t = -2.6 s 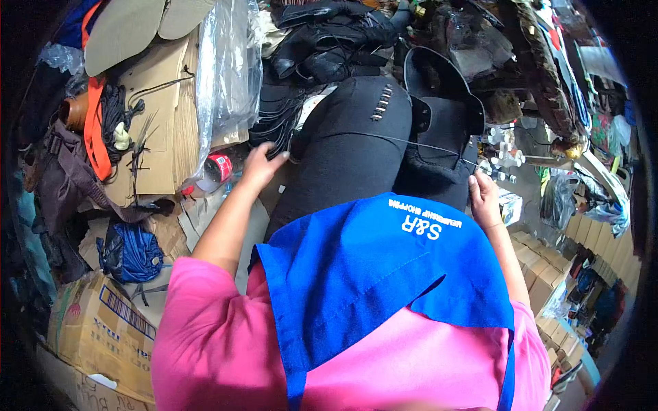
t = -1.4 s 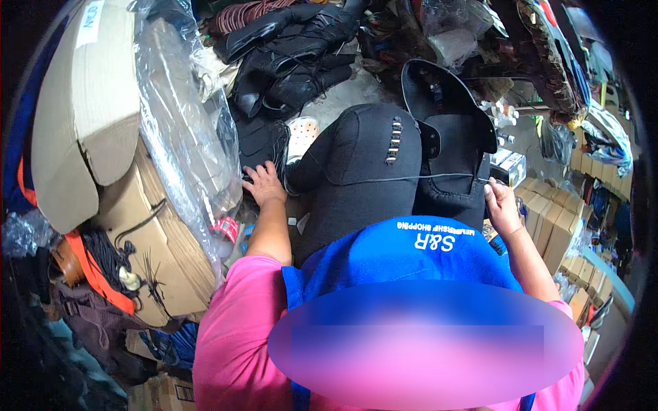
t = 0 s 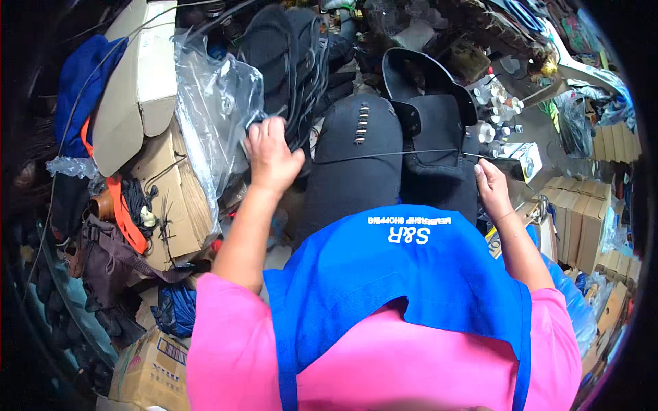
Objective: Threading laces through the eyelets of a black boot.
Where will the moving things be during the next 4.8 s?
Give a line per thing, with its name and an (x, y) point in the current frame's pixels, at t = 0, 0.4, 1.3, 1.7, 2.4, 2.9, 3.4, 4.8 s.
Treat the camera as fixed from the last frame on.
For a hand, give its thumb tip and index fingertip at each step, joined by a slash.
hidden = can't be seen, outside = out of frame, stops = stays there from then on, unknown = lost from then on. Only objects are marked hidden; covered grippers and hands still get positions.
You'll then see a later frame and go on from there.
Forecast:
black leather boot upper: (430, 113) (430, 113) (430, 113) (340, 84) (354, 83) (358, 94) (362, 96) (365, 96)
stack of black leather pieces: (283, 67) (293, 1) (281, 36) stops
thin black lace: (427, 152) (400, 150) (399, 123) (393, 106) (406, 106) (397, 118) (395, 115) (390, 113)
left hand: (294, 149)/(282, 124) (268, 62)/(273, 40) (277, 75)/(274, 60) (365, 132)/(350, 112) (368, 123)/(362, 102) (385, 101)/(366, 63) (382, 98)/(380, 84) (379, 98)/(373, 71)
right hand: (474, 166)/(484, 176) (448, 161)/(457, 169) (419, 125)/(433, 133) (414, 117)/(425, 128) (463, 104)/(454, 97) (405, 127)/(417, 121) (422, 121)/(407, 110) (405, 117)/(398, 107)

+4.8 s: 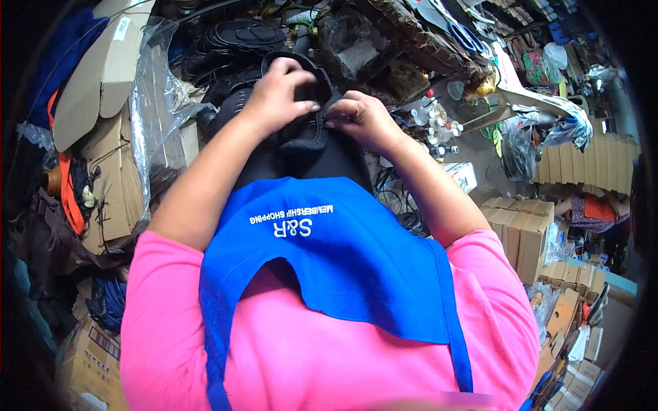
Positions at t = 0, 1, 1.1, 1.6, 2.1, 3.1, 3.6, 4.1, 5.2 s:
thin black lace: (321, 120) (298, 120) (296, 120) (313, 124) (314, 124) (315, 122) (317, 116) (332, 111) (311, 125)
left hand: (312, 106)/(311, 81) (163, 60)/(172, 50) (226, 97)/(239, 85) (289, 128)/(297, 120) (290, 128)/(298, 121) (297, 126)/(298, 115) (291, 124)/(289, 119) (302, 127)/(302, 123) (221, 93)/(226, 95)
right hand: (334, 125)/(328, 115) (335, 139)/(323, 125) (337, 141)/(324, 126) (343, 130)/(325, 123) (346, 122)/(325, 119) (332, 127)/(322, 114) (334, 117)/(338, 115) (352, 102)/(352, 96) (387, 61)/(376, 64)

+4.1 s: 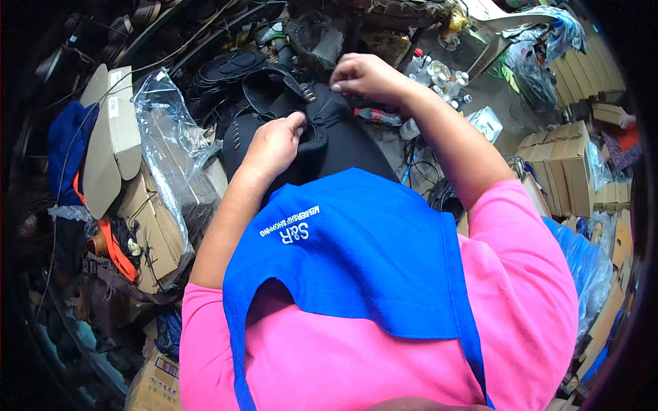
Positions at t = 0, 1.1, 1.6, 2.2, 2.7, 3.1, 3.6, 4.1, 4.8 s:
black leather boot upper: (289, 107) (288, 116) (285, 118) (290, 113) (289, 111) (288, 115) (279, 124) (278, 121) (287, 111)
thin black lace: (322, 105) (300, 124) (317, 114) (316, 121) (313, 127) (306, 124) (286, 133) (309, 121) (329, 126)
left hand: (300, 129)/(300, 126) (210, 127)/(216, 126) (285, 131)/(267, 101) (304, 122)/(301, 106) (301, 135)/(312, 119) (294, 120)/(296, 99) (187, 171)/(175, 172) (259, 160)/(248, 138) (309, 159)/(315, 135)
right hand: (336, 90)/(335, 84) (345, 40)/(338, 46) (333, 98)/(322, 94) (332, 117)/(322, 115) (337, 123)/(327, 126) (321, 123)/(315, 121) (352, 104)/(343, 101) (378, 79)/(369, 73) (345, 130)/(354, 124)

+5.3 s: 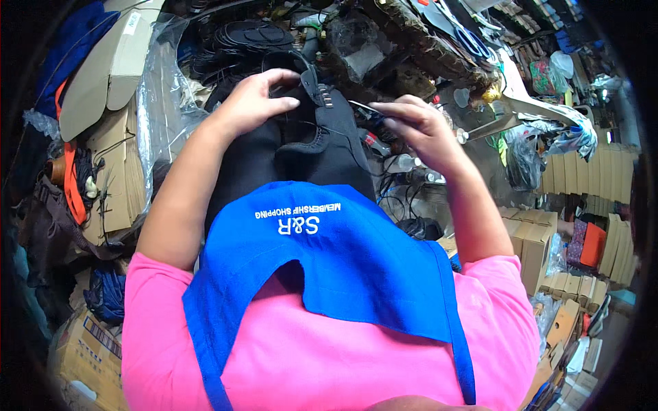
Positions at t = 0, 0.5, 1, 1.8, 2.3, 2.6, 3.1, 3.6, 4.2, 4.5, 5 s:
thin black lace: (337, 132) (344, 128) (337, 126) (337, 121) (331, 120) (333, 121) (330, 122) (321, 128) (319, 128) (325, 120) (323, 121)
left hand: (296, 104)/(297, 83) (326, 113)/(331, 99) (320, 113)/(328, 107) (324, 115)/(328, 108) (318, 111)/(320, 98) (321, 116)/(327, 97) (317, 117)/(325, 96) (283, 133)/(297, 123) (278, 143)/(282, 136) (300, 119)/(303, 112) (298, 123)/(305, 118)
right hand: (387, 122)/(375, 110) (366, 127)/(354, 120) (365, 128)/(351, 119) (357, 126)/(345, 119) (354, 124)/(342, 119) (350, 124)/(340, 119) (343, 127)/(337, 121) (351, 143)/(334, 122) (347, 147)/(335, 124) (349, 137)/(335, 124) (355, 126)/(336, 121)

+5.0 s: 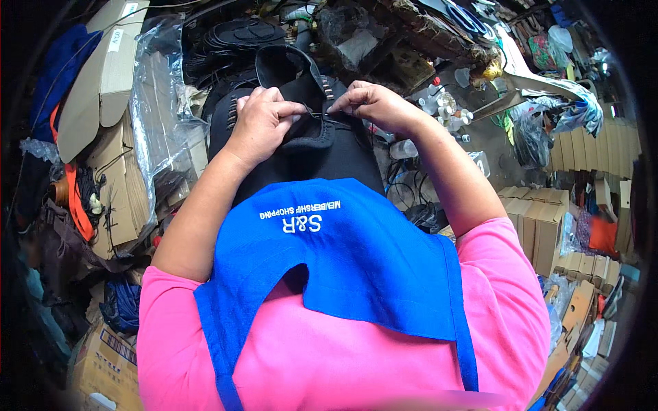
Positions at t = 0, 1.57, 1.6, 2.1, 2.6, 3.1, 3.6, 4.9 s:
thin black lace: (318, 114) (327, 107) (328, 107) (337, 110) (316, 110) (318, 108) (329, 112) (326, 114)
left hand: (292, 119)/(299, 112) (295, 117)/(291, 112) (293, 118)/(289, 114) (306, 121)/(306, 114) (296, 122)/(298, 116) (223, 95)/(232, 96) (246, 110)/(238, 87) (316, 110)/(321, 96)
right hand: (351, 115)/(331, 112) (336, 108)/(341, 105) (341, 106)/(344, 103) (365, 104)/(369, 102) (346, 117)/(339, 113) (393, 40)/(379, 45) (387, 89)/(378, 81) (337, 118)/(331, 110)

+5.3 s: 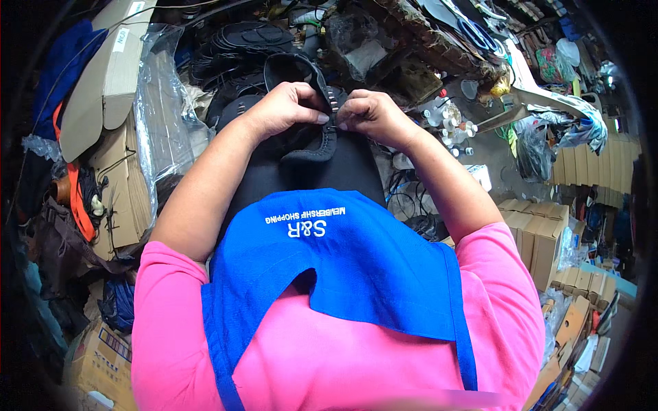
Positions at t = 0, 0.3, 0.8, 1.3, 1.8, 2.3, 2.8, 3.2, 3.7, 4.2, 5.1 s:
thin black lace: (332, 125) (332, 126) (331, 125) (328, 130) (321, 119) (328, 130) (324, 114) (329, 125) (317, 130) (328, 127) (347, 139)
left hand: (321, 124)/(326, 112) (321, 120)/(325, 111) (320, 124)/(328, 111) (316, 126)/(326, 119) (309, 128)/(318, 120) (310, 126)/(328, 123) (307, 124)/(318, 116) (311, 119)/(323, 104) (281, 169)/(279, 150) (247, 62)/(245, 100) (323, 116)/(329, 103)
right hand: (344, 128)/(341, 122) (340, 128)/(339, 122) (345, 126)/(339, 120) (346, 138)/(339, 129) (341, 139)/(339, 135) (347, 142)/(337, 134) (338, 137)/(339, 136) (347, 130)/(347, 129) (367, 119)/(366, 131) (357, 135)/(374, 137) (400, 115)/(388, 112)

